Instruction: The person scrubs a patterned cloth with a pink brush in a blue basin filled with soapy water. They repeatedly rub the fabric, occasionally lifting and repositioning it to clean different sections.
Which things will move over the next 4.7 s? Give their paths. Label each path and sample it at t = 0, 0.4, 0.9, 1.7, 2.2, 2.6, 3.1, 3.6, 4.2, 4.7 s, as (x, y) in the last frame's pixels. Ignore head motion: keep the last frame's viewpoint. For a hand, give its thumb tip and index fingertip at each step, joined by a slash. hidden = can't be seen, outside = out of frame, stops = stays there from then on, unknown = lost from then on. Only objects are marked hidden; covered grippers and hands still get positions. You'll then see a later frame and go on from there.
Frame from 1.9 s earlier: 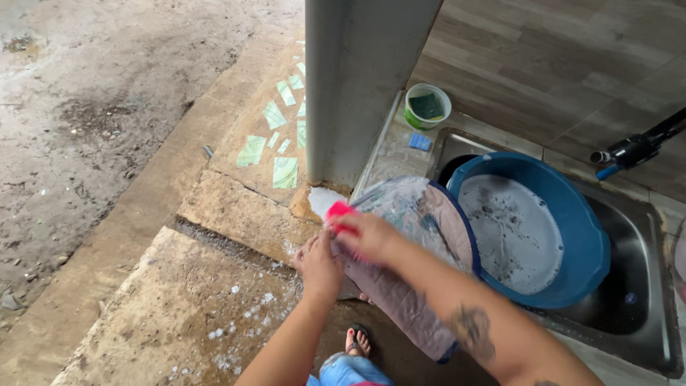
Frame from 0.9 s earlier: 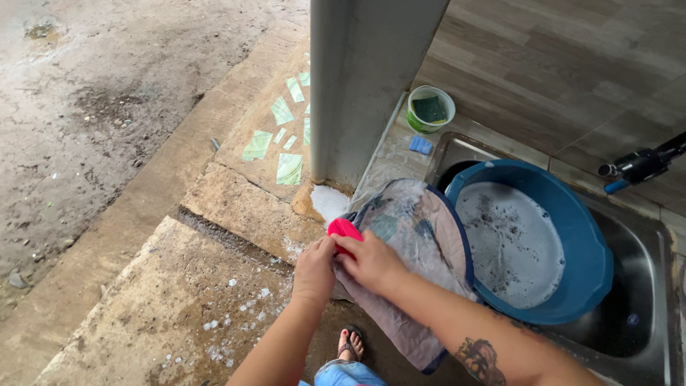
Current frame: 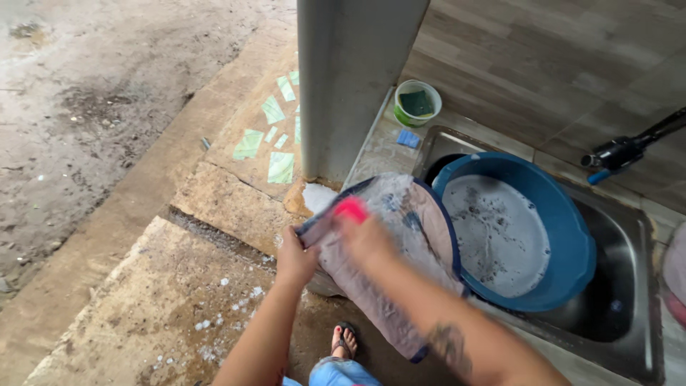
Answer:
pink scrub brush: (350, 212) (378, 195) (337, 204) (323, 236) (323, 241) (304, 226) (315, 207) (345, 225) (378, 204) (360, 188)
pink patterned cloth with navy trim: (388, 255) (379, 254) (373, 240) (368, 242) (369, 243) (373, 241) (371, 242) (368, 248) (363, 246) (365, 240)
left hand: (315, 245)/(299, 228) (315, 249)/(301, 210) (311, 250)/(304, 219) (307, 249)/(300, 224) (306, 249)/(299, 223) (304, 246)/(287, 211) (297, 254)/(282, 216) stops
right hand: (341, 225)/(351, 227) (366, 208)/(382, 199) (326, 210)/(348, 212) (312, 255)/(313, 239) (312, 262)/(315, 246) (293, 249)/(293, 230) (303, 222)/(306, 216) (330, 239)/(334, 223) (357, 213)/(370, 209) (342, 202)/(348, 191)

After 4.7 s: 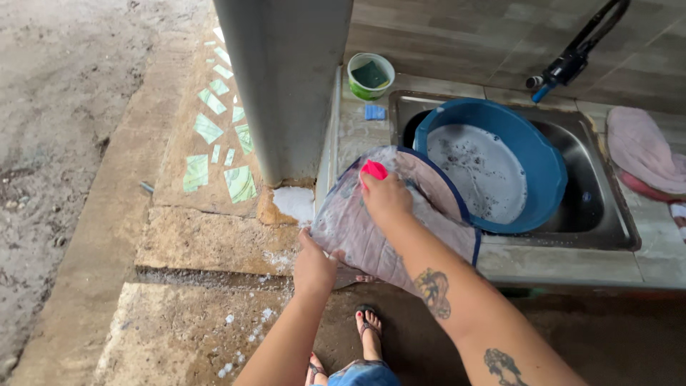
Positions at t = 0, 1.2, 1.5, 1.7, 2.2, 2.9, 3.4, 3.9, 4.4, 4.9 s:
pink scrub brush: (373, 174) (339, 236) (430, 264) (461, 285) (449, 235) (421, 252) (403, 147) (399, 161) (400, 163) (457, 216)
pink patterned cloth with navy trim: (397, 219) (375, 255) (367, 260) (371, 262) (375, 256) (419, 212) (428, 213) (428, 215) (432, 213) (421, 220)
left hand: (340, 254)/(305, 232) (314, 319)/(297, 319) (311, 289)/(290, 293) (307, 273)/(308, 288) (326, 291)/(323, 291) (416, 286)/(406, 291) (398, 267)/(354, 245) (397, 266)/(354, 245) (402, 263)/(358, 242) (399, 254)/(387, 224)
right hand: (362, 193)/(362, 181) (341, 255)/(330, 236) (413, 277)/(452, 239) (449, 276)/(448, 275) (435, 242)/(442, 222) (412, 270)/(392, 232) (385, 166)/(385, 153) (379, 179)/(376, 169) (382, 176)/(379, 161) (461, 160)/(456, 156)

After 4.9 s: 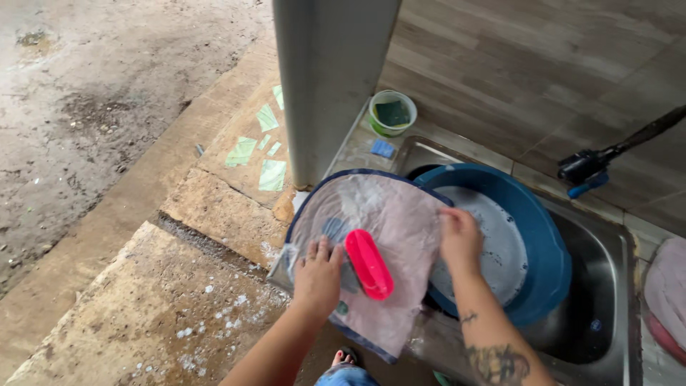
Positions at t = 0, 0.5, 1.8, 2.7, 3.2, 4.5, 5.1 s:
pink patterned cloth with navy trim: (370, 255) (370, 256) (372, 251) (355, 250) (373, 244) (359, 231) (355, 236)
small blue soap bar: (383, 148) (383, 148) hidden (426, 184) hidden hidden hidden
left hand: (331, 275)/(337, 243) (345, 259)/(349, 236) (371, 269)/(353, 221) (358, 257)/(359, 221) (333, 289)/(302, 231) (315, 292)/(293, 226) (310, 294)/(289, 226)
right hand: (447, 219)/(446, 214) (459, 212)/(449, 215) (402, 160)/(398, 153) (417, 196)/(417, 179) (352, 218)/(358, 202) (323, 214)/(322, 198) (329, 220)/(331, 202)

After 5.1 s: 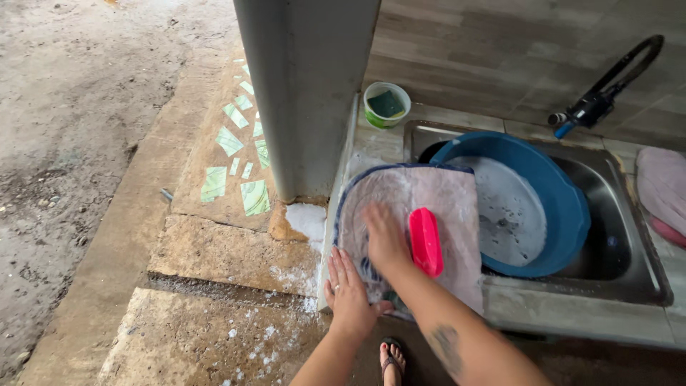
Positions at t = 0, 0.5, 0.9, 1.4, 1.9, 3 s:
pink scrub brush: (426, 241) (426, 241) (426, 241) (426, 241) (426, 241) (406, 236)
pink patterned cloth with navy trim: (409, 238) (407, 240) (418, 245) (437, 248) (442, 247) (427, 240)
small blue soap bar: hidden hidden (383, 237) (400, 189) (416, 145) (413, 147)
left hand: (388, 309)/(340, 253) (383, 305)/(332, 253) (394, 311)/(342, 256) (411, 313)/(357, 257) (419, 316)/(362, 256) (403, 293)/(347, 259)
right hand: (370, 231)/(364, 213) (370, 251)/(357, 233) (379, 234)/(368, 220) (365, 179)/(365, 180) (405, 158)/(405, 149) (415, 256)/(405, 227)

